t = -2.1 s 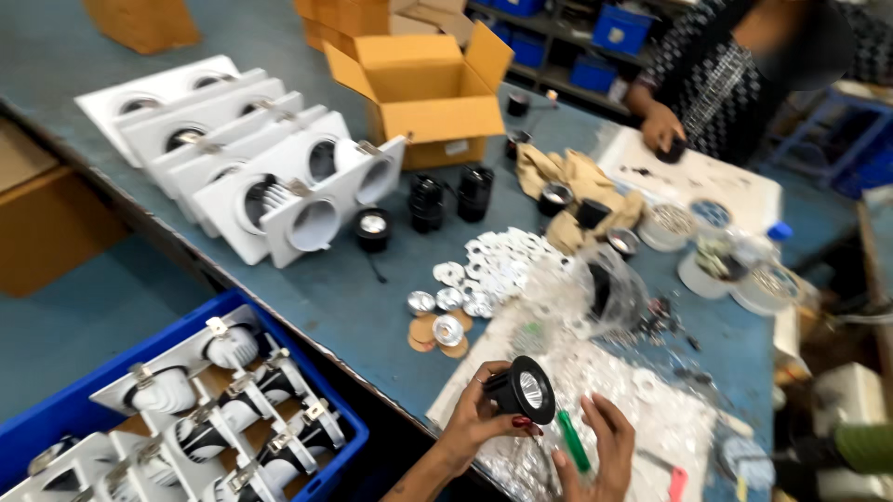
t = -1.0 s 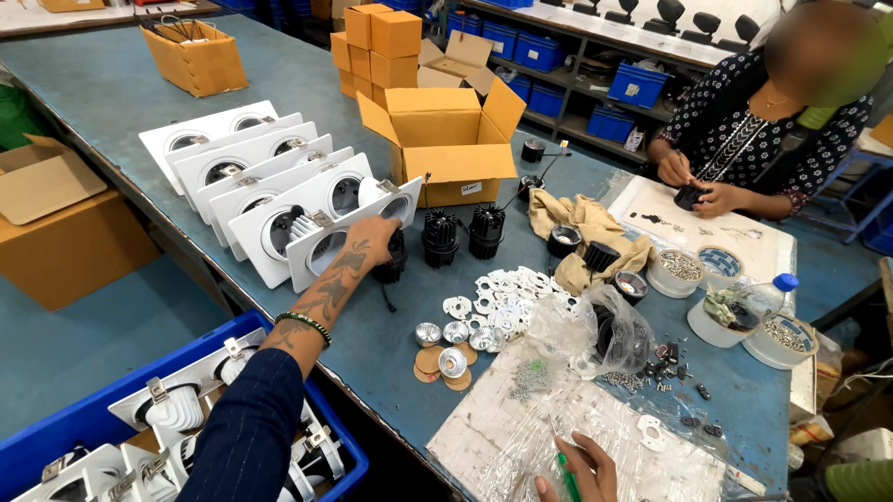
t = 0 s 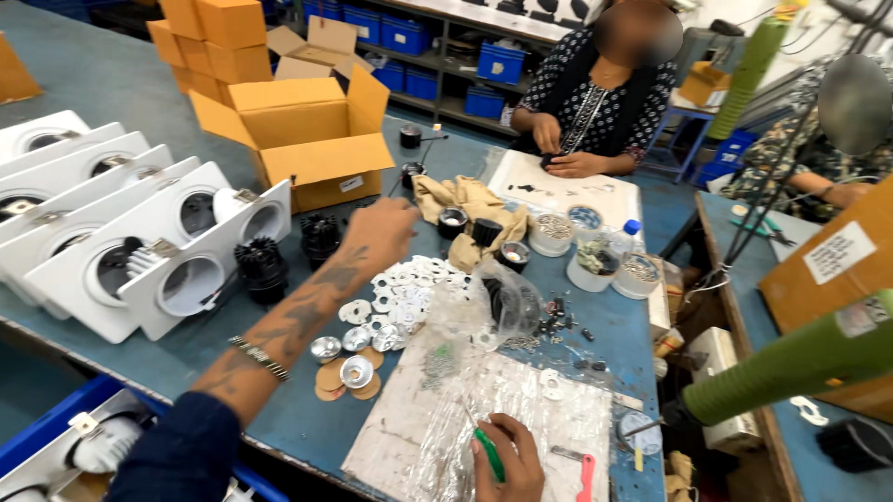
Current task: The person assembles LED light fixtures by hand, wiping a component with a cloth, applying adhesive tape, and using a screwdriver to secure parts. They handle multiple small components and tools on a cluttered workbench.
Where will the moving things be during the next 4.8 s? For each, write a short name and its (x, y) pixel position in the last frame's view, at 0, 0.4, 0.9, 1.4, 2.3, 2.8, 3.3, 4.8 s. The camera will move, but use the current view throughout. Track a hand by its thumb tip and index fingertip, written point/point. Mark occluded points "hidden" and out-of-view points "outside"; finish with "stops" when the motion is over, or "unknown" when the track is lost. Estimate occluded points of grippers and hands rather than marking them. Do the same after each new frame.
black round housing with yellow LED: (512, 255) (512, 255) (525, 249) (511, 226) (424, 415) (444, 399) (445, 405) (429, 416)
beige cloth: (481, 245) (481, 245) (481, 245) (481, 245) (481, 245) (483, 243) (503, 218) (562, 293)
left hand: (411, 235)/(413, 221) (508, 265)/(510, 247) (527, 262)/(527, 226) (518, 256)/(492, 195) (441, 438)/(404, 368) (445, 405)/(431, 363) (443, 398)/(445, 378) (448, 438)/(418, 383)
right hand: (478, 444)/(483, 426) (475, 439)/(483, 427) (475, 441)/(485, 425) (476, 438)/(485, 422) (525, 350)/(531, 336) (515, 219)/(514, 218) (542, 197)/(555, 184) (556, 308)/(593, 308)

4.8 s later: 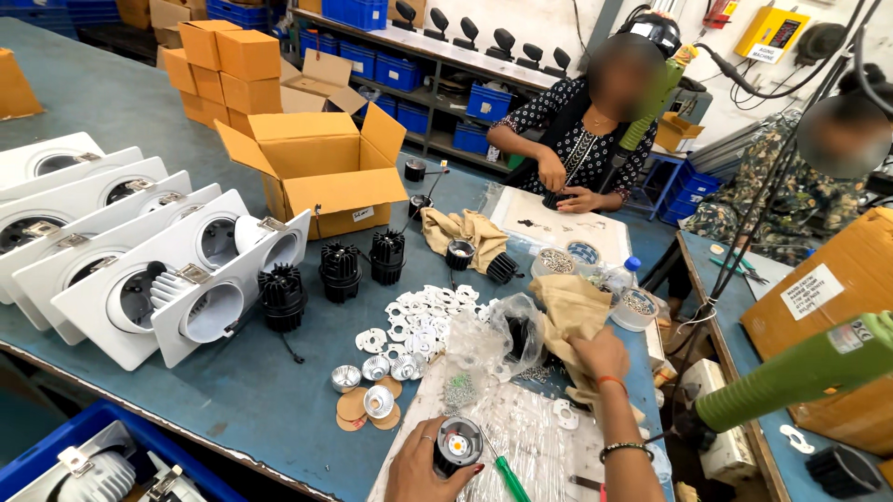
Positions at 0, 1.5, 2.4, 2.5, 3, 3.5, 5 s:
black round housing with yellow LED: (458, 445) hidden hidden hidden (457, 455) (455, 484) (461, 481)
beige cloth: (579, 323) (521, 263) stops
beige cloth: (463, 233) (456, 223) (505, 179) (520, 185) (586, 407) (536, 490) (531, 495)
right hand: (566, 337)/(601, 338) (459, 222)/(468, 204) (507, 174)/(513, 166) (520, 178)/(530, 164) (599, 409)/(603, 386) outside/(480, 501) (490, 477)/(499, 474)

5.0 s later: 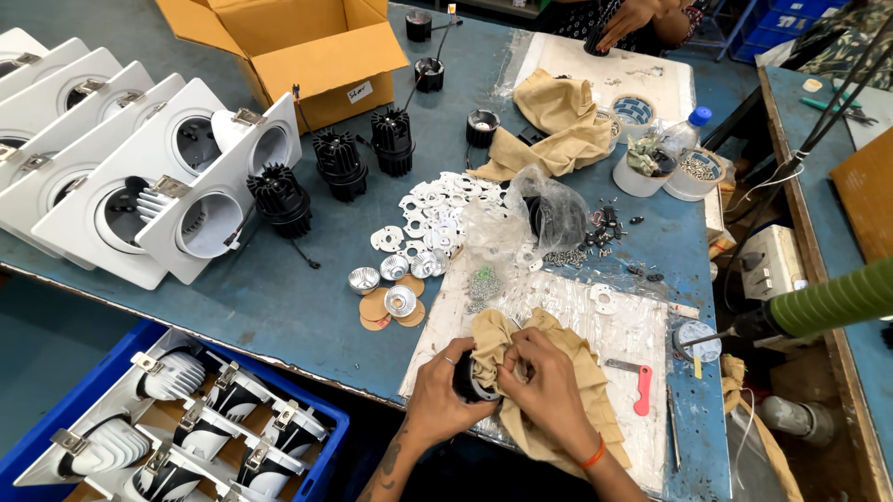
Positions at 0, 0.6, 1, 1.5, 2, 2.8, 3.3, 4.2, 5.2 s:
black round housing with yellow LED: (474, 378) (470, 378) (480, 373) (477, 371) (479, 368) (479, 367) (478, 364) (475, 356) (443, 350)
beige cloth: (551, 379) (553, 376) (555, 364) (556, 365) (569, 360) (596, 231) (467, 165) (458, 177) (458, 177)
left hand: (498, 402)/(477, 343) (499, 398)/(478, 344) (501, 396)/(479, 344) (500, 395)/(479, 342) (499, 390)/(475, 342) (495, 395)/(472, 342) (490, 378)/(467, 335) (485, 378)/(467, 324) (522, 239)/(541, 227)
right hand: (505, 372)/(514, 369) (509, 397)/(487, 375) (524, 378)/(506, 354) (532, 383)/(507, 356) (577, 357)/(554, 346) (599, 283)/(600, 245) (435, 209)/(429, 184) (570, 335)/(566, 320) (612, 385)/(610, 372)

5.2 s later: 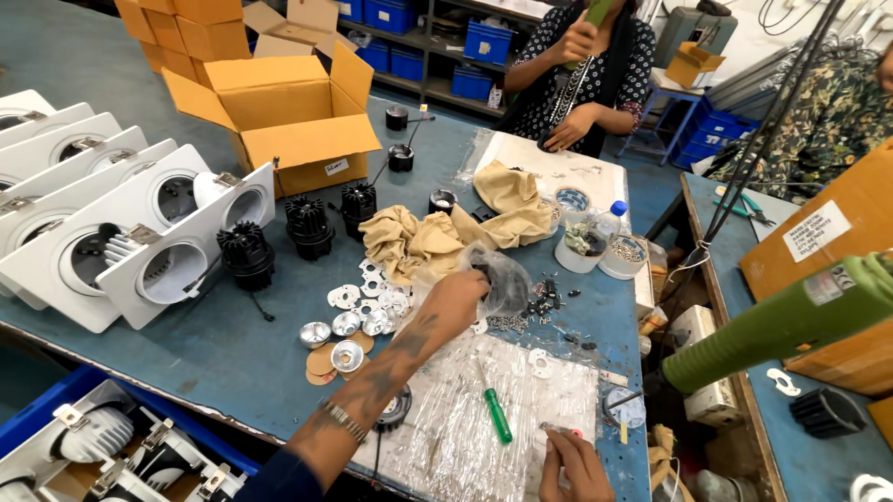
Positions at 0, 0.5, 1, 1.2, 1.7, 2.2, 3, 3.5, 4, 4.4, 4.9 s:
black trim ring: hidden hidden (484, 277) (470, 404) (495, 458) (494, 440) (521, 438) (521, 433) (521, 443) (514, 458) (491, 449)
left hand: (471, 299)/(489, 289) (514, 295)/(516, 288) (473, 288)/(469, 281) (444, 369)/(464, 378) (472, 432)/(486, 446) (466, 418)/(483, 429) (512, 472)/(508, 408) (499, 442)/(505, 407) (490, 428)/(512, 419) (491, 441)/(509, 427) (473, 488)/(507, 466)
right hand: (553, 446)/(551, 431) (509, 449)/(496, 420) (528, 447)/(518, 417) (534, 450)/(524, 418) (534, 443)/(534, 430) (525, 450)/(530, 430) (539, 443)/(548, 410) (535, 447)/(547, 410) (538, 448)/(544, 422) (576, 436)/(554, 438) (563, 442)/(549, 443)

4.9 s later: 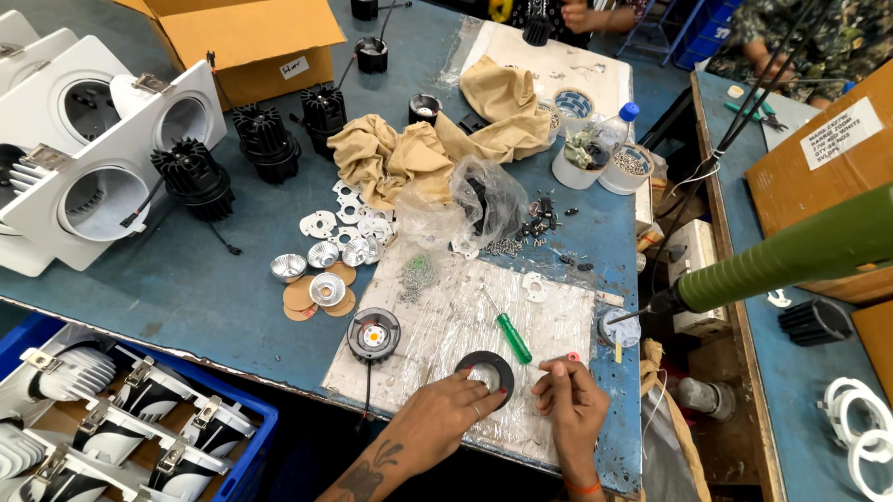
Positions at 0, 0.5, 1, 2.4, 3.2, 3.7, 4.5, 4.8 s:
black trim ring: (484, 378) (486, 380) (494, 391) (491, 386) (456, 345) (457, 350) (486, 380) (484, 385)
left hand: (466, 416)/(501, 394) (473, 418)/(501, 399) (473, 425)/(497, 415) (500, 418)/(484, 341) (417, 334)/(467, 330) (419, 335)/(466, 328) (495, 411)/(485, 340) (491, 417)/(501, 342)
right hand: (558, 366)/(543, 367) (539, 369)/(535, 365) stops

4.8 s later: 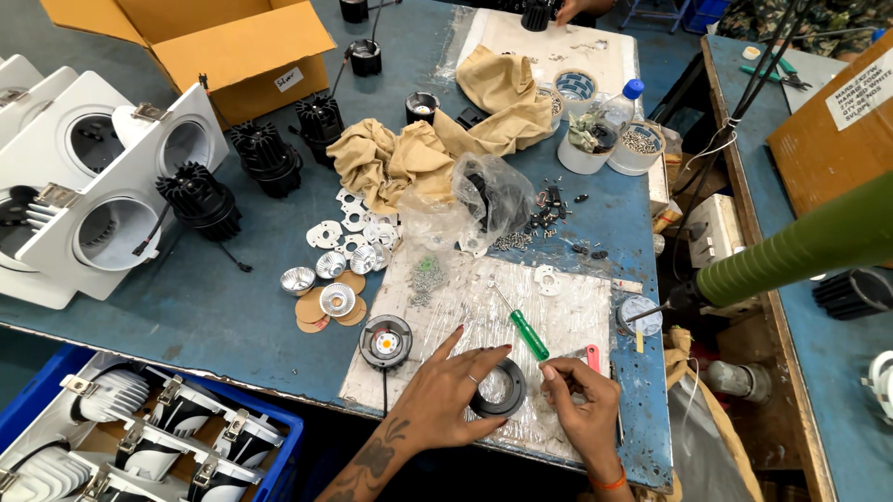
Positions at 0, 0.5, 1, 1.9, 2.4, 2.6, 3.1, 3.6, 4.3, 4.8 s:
black round housing with yellow LED: (385, 342) (385, 342) (385, 342) (385, 342) (385, 342) (385, 342) (385, 342) (405, 356) stops
small silver reflector cup: (336, 298) (336, 298) (336, 298) (333, 293) (378, 390) (435, 429) (463, 389) (423, 354) (408, 360) (408, 356)
left hand: (502, 423)/(506, 346) (501, 427)/(502, 338) (450, 409)/(436, 355) (348, 313)/(331, 271) (393, 402)/(365, 363) (427, 452)/(417, 399) (388, 382)/(326, 311) (413, 381)/(387, 327) (405, 379)/(381, 333) (404, 382)/(378, 335)
right hand: (547, 369)/(545, 365) (546, 369)/(542, 364) (547, 371)/(545, 366) (551, 365)/(548, 360) (508, 393)/(511, 375) (431, 449)/(441, 402) (448, 413)/(454, 365) (421, 383)/(411, 334) (395, 383)/(396, 336) (395, 382)/(398, 333)

